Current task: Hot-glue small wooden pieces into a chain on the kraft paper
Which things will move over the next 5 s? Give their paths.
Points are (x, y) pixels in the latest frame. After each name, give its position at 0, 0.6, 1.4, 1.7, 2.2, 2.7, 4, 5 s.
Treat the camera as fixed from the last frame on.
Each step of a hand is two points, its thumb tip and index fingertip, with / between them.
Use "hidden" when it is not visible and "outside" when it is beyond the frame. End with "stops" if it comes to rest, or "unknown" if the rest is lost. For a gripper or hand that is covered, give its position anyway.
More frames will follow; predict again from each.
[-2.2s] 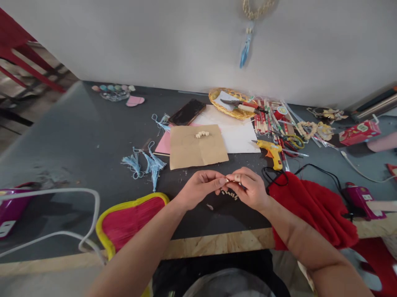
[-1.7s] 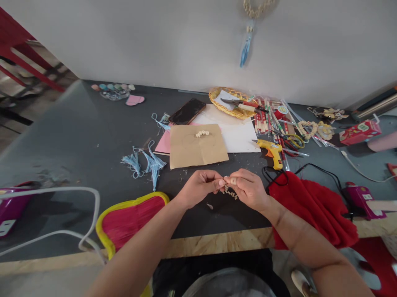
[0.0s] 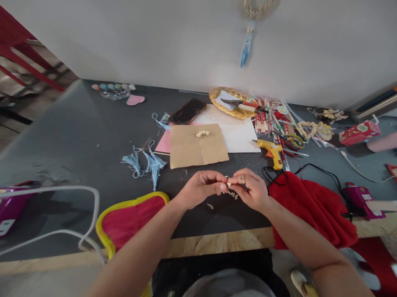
right hand: (231, 185)/(227, 183) (231, 183)/(227, 182) (231, 186)/(224, 183) (229, 185)/(226, 182) (229, 185)/(228, 184) (231, 184)/(226, 183) (232, 184)/(226, 184) (241, 178)/(235, 173)

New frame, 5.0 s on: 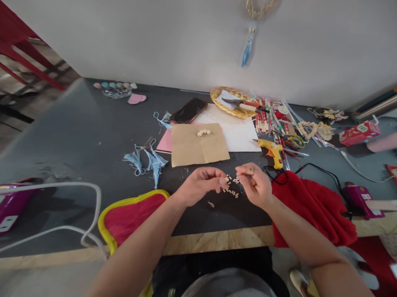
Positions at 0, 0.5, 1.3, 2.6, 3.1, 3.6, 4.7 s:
yellow hot glue gun: (272, 148) (272, 148) (279, 139) (250, 179) stops
small cluster of glued wooden pieces: (226, 179) (223, 175) (218, 170) (214, 165) stops
left hand: (228, 181)/(226, 182) (223, 175)/(222, 178) (217, 172)/(218, 172) (214, 166)/(215, 169) stops
right hand: (242, 176)/(236, 171) (291, 158)/(287, 152) (280, 150)/(286, 147) (246, 193)/(238, 189) (247, 193)/(241, 191) stops

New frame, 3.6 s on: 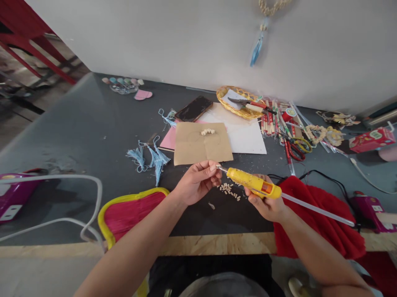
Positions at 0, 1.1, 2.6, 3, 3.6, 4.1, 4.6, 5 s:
yellow hot glue gun: (254, 183) (253, 183) (266, 150) stops
small cluster of glued wooden pieces: (217, 166) (217, 165) (216, 165) (220, 169) (227, 176) (228, 177) (229, 184) (229, 185)
small single wooden piece: hidden hidden (244, 177) (232, 176) (230, 176) (229, 177) hidden hidden
left hand: (217, 168)/(217, 170) (216, 166)/(216, 169) (215, 167)/(213, 170) (220, 170)/(220, 172) (228, 177)/(226, 179) (228, 177)/(225, 181) (231, 185)/(226, 188) (232, 188)/(227, 190)
right hand: (249, 197)/(246, 196) (250, 196)/(244, 194) (247, 177)/(243, 178) (235, 176)/(235, 178) (233, 178)/(232, 180) (231, 184)/(233, 177) (232, 188)/(229, 183) (232, 188)/(228, 187)

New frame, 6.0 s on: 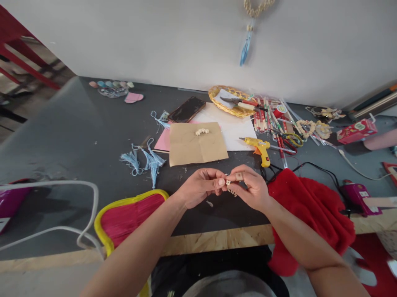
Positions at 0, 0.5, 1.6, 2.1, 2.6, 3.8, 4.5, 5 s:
small cluster of glued wooden pieces: (227, 181) (226, 178) (219, 167) (216, 165) (216, 168) (207, 176) hidden hidden
left hand: (227, 182)/(227, 184) (228, 182)/(225, 186) (219, 167)/(219, 172) (214, 165)/(216, 170) (215, 167)/(217, 172) (204, 176)/(208, 182) unknown
right hand: (229, 185)/(226, 181) (229, 183)/(224, 181) (235, 177)/(228, 174) (231, 180)/(224, 178) (227, 181)/(220, 178) (228, 184)/(225, 170) unknown

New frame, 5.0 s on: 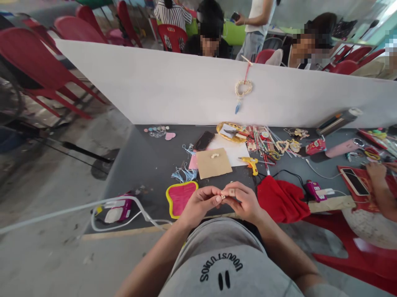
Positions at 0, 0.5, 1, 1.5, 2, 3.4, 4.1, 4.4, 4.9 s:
small cluster of glued wooden pieces: (223, 196) (220, 186) (219, 184) (220, 185) (220, 184) (223, 185) stops
left hand: (222, 197)/(222, 198) (219, 186)/(221, 187) (220, 183)/(219, 189) (220, 183)/(218, 190) (221, 183)/(218, 190) (223, 186)/(223, 187) (222, 186)/(222, 189) (223, 188)/(223, 191) (225, 188)/(224, 191)
right hand: (224, 199)/(219, 194) (221, 187)/(218, 186) (220, 187)/(217, 185) (221, 191)/(219, 184) (222, 186)/(218, 185) (226, 187)/(220, 183) (225, 191)/(220, 181) (225, 190)/(220, 185) (226, 189)/(222, 187)

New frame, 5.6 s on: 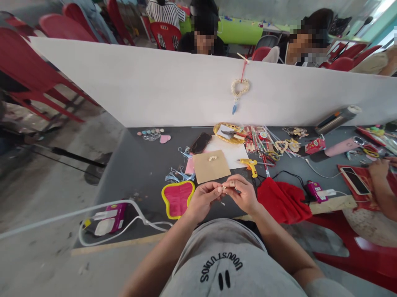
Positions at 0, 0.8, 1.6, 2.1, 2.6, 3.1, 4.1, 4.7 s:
left hand: (224, 188)/(223, 192) (222, 190)/(222, 195) (220, 187)/(220, 191) (224, 191)/(225, 192) (226, 191)/(225, 193) (224, 192)/(223, 196) (225, 190)/(225, 194) (224, 196)/(222, 201)
right hand: (225, 189)/(222, 187) (223, 191)/(219, 188) (223, 190)/(220, 187) (227, 192)/(224, 192) (239, 180)/(234, 189) (225, 192)/(221, 189) (225, 192)/(222, 189) (222, 197)/(221, 196)

